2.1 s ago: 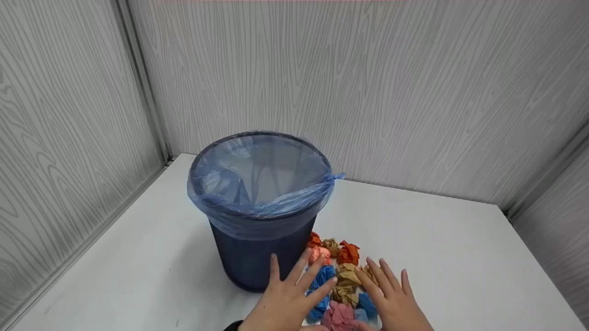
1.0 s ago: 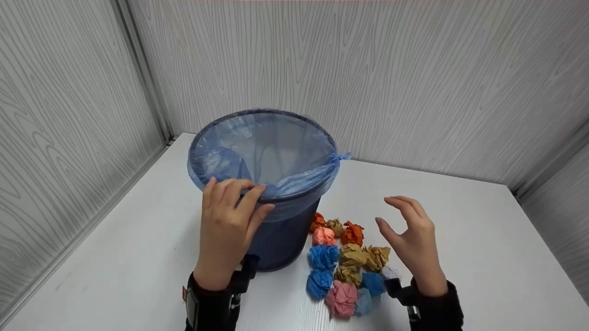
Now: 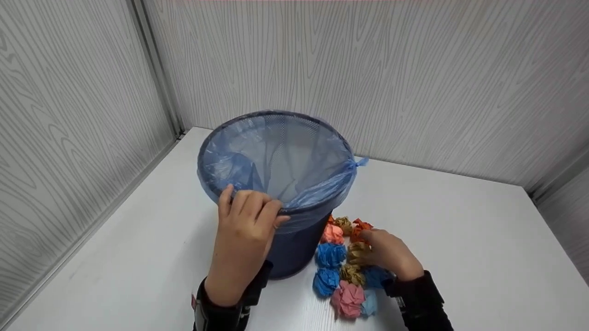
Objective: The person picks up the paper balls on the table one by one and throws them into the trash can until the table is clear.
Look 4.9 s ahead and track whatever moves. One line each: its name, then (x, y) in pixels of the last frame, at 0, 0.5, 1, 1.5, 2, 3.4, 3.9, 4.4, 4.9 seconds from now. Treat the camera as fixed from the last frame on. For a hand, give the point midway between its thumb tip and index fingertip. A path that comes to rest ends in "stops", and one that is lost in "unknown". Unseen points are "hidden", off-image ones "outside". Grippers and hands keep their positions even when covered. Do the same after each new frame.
tan crumpled paper ball: (358, 253) (357, 250) (364, 232) (378, 207) (365, 196) hidden hidden hidden hidden
right hand: (350, 246) (349, 247) (360, 227) (377, 205) (368, 198) (331, 187) (337, 193) (357, 209) (336, 256)

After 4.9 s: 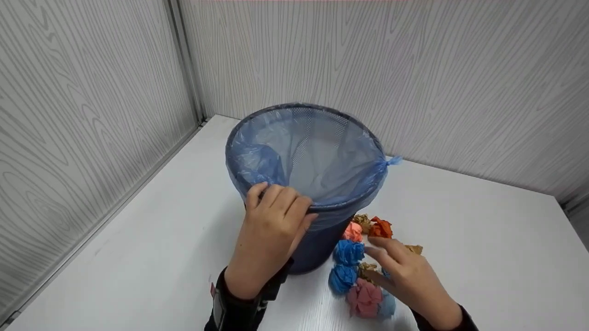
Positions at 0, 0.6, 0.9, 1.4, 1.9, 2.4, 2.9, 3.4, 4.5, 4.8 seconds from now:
pink crumpled paper ball: (364, 298) (364, 298) (360, 299) (361, 297) (366, 290) (366, 266) (365, 240) (382, 221) (355, 183) (330, 187)
right hand: (359, 256) (348, 295) (348, 295) (351, 294) (356, 286) (354, 262) (359, 239) (387, 223) (354, 179) (350, 181)

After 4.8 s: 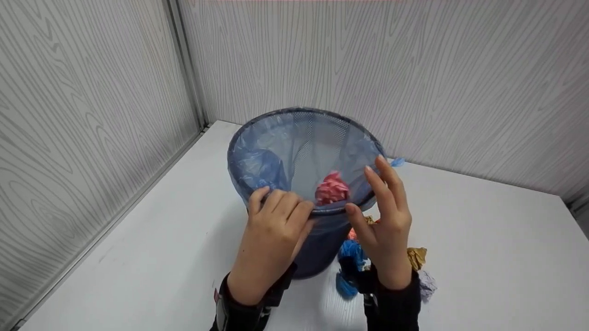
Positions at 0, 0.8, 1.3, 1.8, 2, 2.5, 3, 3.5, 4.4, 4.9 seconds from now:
light blue crumpled paper ball: (394, 306) (394, 306) (394, 306) (394, 306) (394, 306) (394, 306) (393, 303) (393, 303) (388, 285) (380, 259)
right hand: (352, 184) (357, 208) (365, 214) (374, 233) (375, 242) (379, 279) (378, 299) (379, 302) (374, 282) (365, 254)

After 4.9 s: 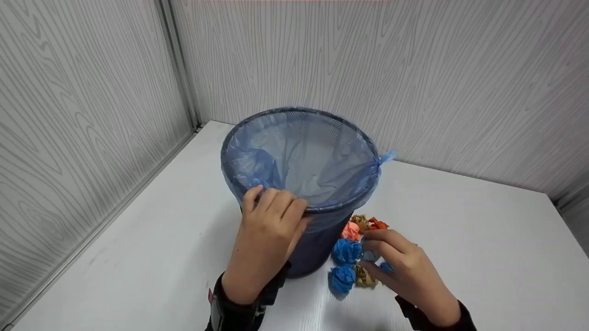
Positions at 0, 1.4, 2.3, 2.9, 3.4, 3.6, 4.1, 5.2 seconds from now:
light blue crumpled paper ball: (372, 254) (353, 162) hidden hidden hidden hidden hidden hidden
right hand: (358, 251) (345, 162) (357, 177) (365, 220) (348, 242) (340, 250) (333, 268) (332, 276)

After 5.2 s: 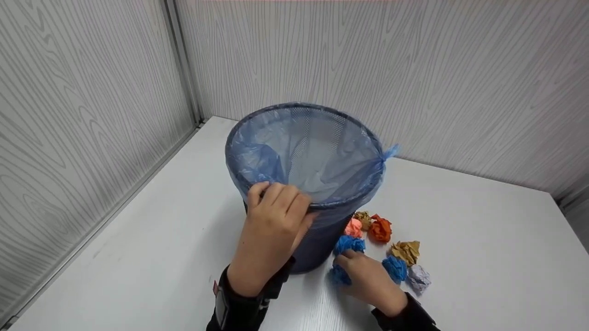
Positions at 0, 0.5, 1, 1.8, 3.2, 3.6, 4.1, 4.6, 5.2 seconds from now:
blue crumpled paper ball: (341, 273) (342, 271) (361, 259) (387, 221) (357, 168) (343, 174) hidden hidden hidden
right hand: (334, 273) (336, 270) (352, 256) (384, 221) (357, 170) (342, 171) (353, 181) (369, 198) (375, 207)

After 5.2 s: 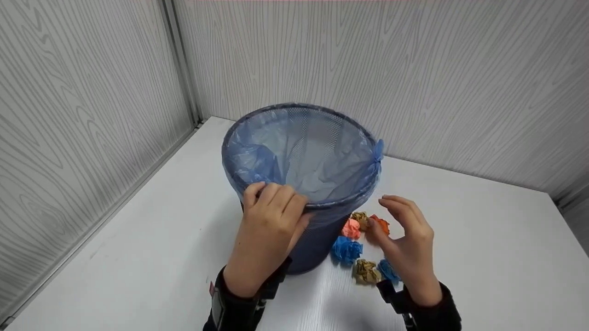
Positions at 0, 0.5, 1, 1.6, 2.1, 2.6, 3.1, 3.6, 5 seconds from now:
blue crumpled paper ball: (387, 271) (387, 271) (387, 271) (387, 271) (390, 267) (390, 269) (392, 264) (399, 242) (378, 193)
right hand: (371, 207) (386, 216) (402, 226) (387, 248) (382, 263) (382, 265) (383, 260) (388, 236) (388, 198)

